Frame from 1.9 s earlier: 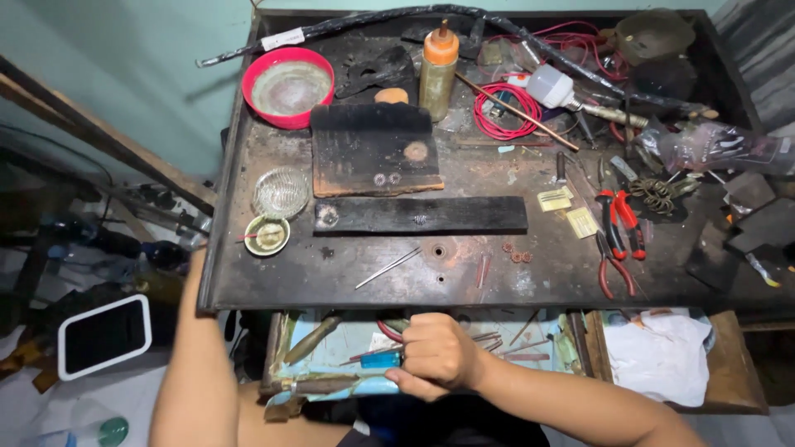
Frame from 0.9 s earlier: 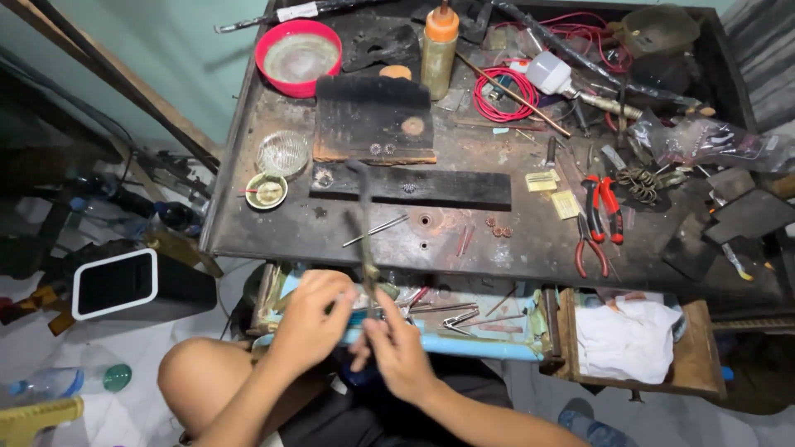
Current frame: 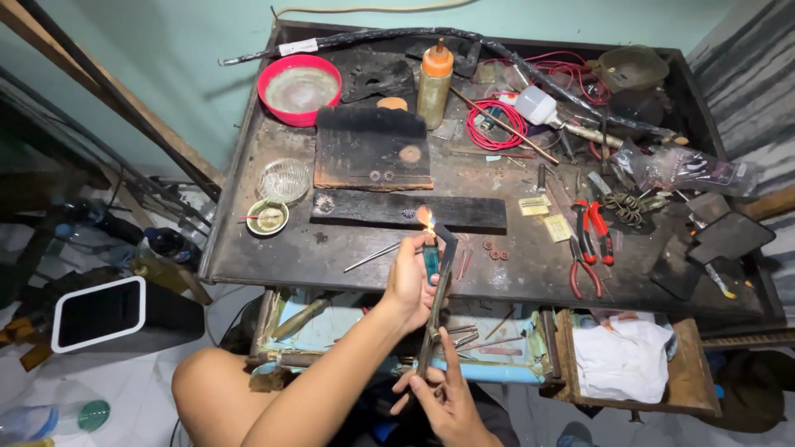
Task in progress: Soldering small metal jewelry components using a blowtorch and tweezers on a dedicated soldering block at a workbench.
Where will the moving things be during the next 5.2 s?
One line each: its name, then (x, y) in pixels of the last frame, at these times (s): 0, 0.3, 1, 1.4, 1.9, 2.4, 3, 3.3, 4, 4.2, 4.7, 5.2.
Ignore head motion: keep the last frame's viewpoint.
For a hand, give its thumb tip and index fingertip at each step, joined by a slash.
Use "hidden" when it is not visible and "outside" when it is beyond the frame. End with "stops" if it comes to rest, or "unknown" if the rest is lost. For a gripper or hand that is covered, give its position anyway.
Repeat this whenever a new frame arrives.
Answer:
metal blowtorch with bent nozzle: (436, 310) (430, 309) (355, 283) (363, 283) (372, 281) (375, 278) stops
blue lighter: (431, 258) (410, 280) (361, 333) hidden hidden hidden hidden hidden hidden hidden hidden hidden
metal tweezers: (371, 257) (371, 257) (371, 257) (359, 270) (455, 270) (450, 232) (436, 239) stops
left hand: (427, 237)/(435, 266) (420, 261)/(416, 301) (345, 323)/(342, 300) (356, 319)/(353, 305) (364, 321)/(364, 307) (369, 319)/(367, 305) stops
right hand: (415, 382)/(445, 329) (408, 379)/(440, 325) (386, 304)/(376, 292) (384, 270)/(376, 264) (457, 280)/(445, 277) (453, 239)/(453, 232) (442, 249)/(444, 244) stops

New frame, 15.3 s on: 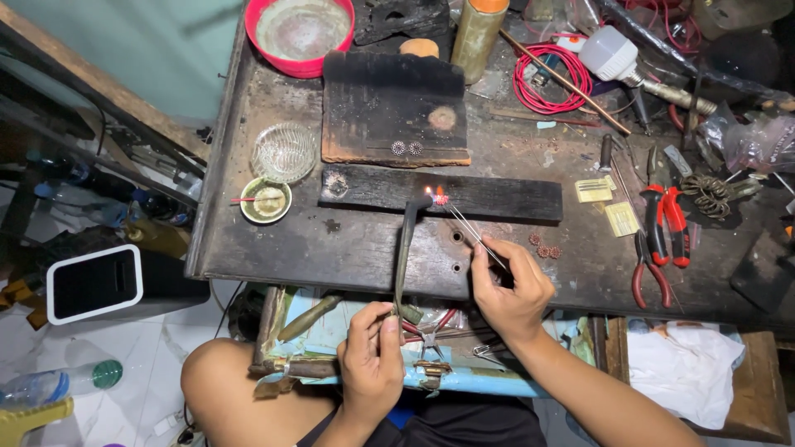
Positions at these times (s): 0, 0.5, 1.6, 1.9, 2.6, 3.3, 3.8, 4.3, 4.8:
metal blowtorch with bent nozzle: (401, 267) (345, 272) (165, 179) hidden hidden hidden hidden hidden hidden
metal tweezers: (472, 232) (469, 238) (469, 248) (468, 255) (421, 170) (409, 185) (412, 190) (433, 193) (514, 234)
small round filigree jewelry piece: (441, 199) (441, 199) (441, 199) (441, 199) (441, 199) (441, 199) (440, 200) (443, 158) (497, 199)
left hand: (393, 324)/(392, 307) (343, 324)/(344, 310) (185, 184)/(181, 178) (305, 290)/(323, 287) (400, 177)/(415, 171) (392, 181)/(399, 183) (397, 187)/(400, 188) (428, 218)/(429, 210) (529, 254)/(515, 265)
right hand: (483, 248)/(485, 244) (481, 251)/(484, 248) (474, 259)/(481, 269) (471, 268)/(481, 279) (462, 274)/(474, 263) (465, 269)/(472, 266) (469, 266)/(473, 264) (481, 267)/(484, 261) (533, 273)/(539, 253)

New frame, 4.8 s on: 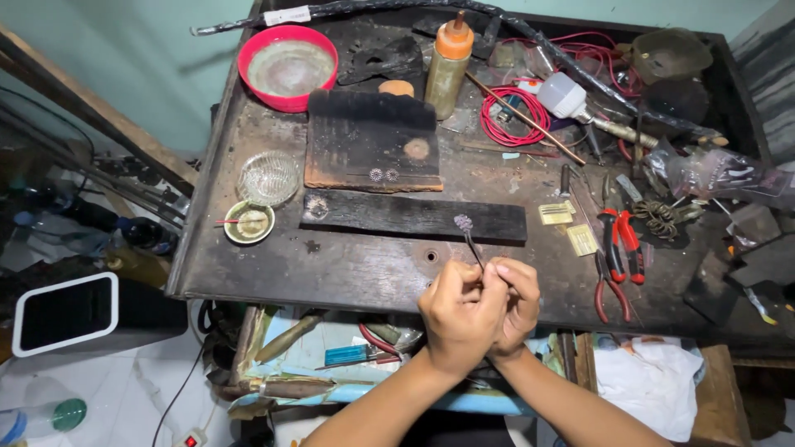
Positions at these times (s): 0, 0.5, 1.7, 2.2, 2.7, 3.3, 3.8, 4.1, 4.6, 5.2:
metal tweezers: (476, 252) (476, 257) (335, 224) (358, 186) (364, 186) (372, 185) (413, 249) (438, 287) (424, 289) (353, 227)
small round filigree jewelry piece: (463, 222) (464, 227) (371, 208) stops
small round filigree jewelry piece: (375, 174) (375, 174) (375, 174) (374, 176) (409, 223) (455, 284) stops
small round filigree jewelry piece: (391, 175) (391, 175) (391, 175) (391, 175) (391, 175) (391, 175) (422, 239) (443, 282) stops
left hand: (490, 270)/(478, 281) (489, 275)/(477, 285) (330, 241)/(332, 239) (354, 194)/(350, 192) (422, 280)/(423, 277) (368, 194)/(365, 189) (381, 197)/(379, 199) (432, 286)/(433, 282) (418, 295)/(416, 291) (351, 235)/(349, 230)
right hand: (497, 290)/(502, 271) (492, 288)/(502, 275) (473, 288)/(472, 268) (473, 288)/(472, 269) (534, 278)/(517, 256) (534, 269)/(519, 251) (536, 269)/(519, 249) (540, 271)/(521, 250) (538, 269)/(519, 250) (533, 266)/(516, 248)

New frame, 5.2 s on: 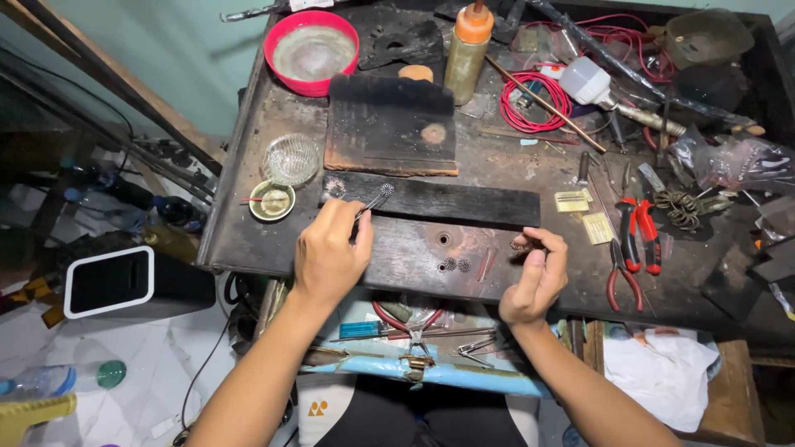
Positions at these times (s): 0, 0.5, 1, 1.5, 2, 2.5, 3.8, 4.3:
metal tweezers: (366, 207) (377, 205) (392, 254) (405, 299) (418, 342) (428, 365) (396, 247) (381, 244)
left hand: (364, 214)/(362, 210) (370, 212)/(372, 210) (393, 266)/(396, 262) (424, 351)/(395, 348) (423, 363)/(403, 352) (421, 406)/(417, 359) (391, 260)/(401, 254) (369, 248)/(375, 246)
right hand: (541, 250)/(526, 233) (540, 251)/(525, 233) (541, 253)/(525, 235) (535, 263)/(524, 238) (539, 258)/(526, 236) (537, 261)/(521, 240) (536, 251)/(520, 245) (553, 258)/(530, 256)

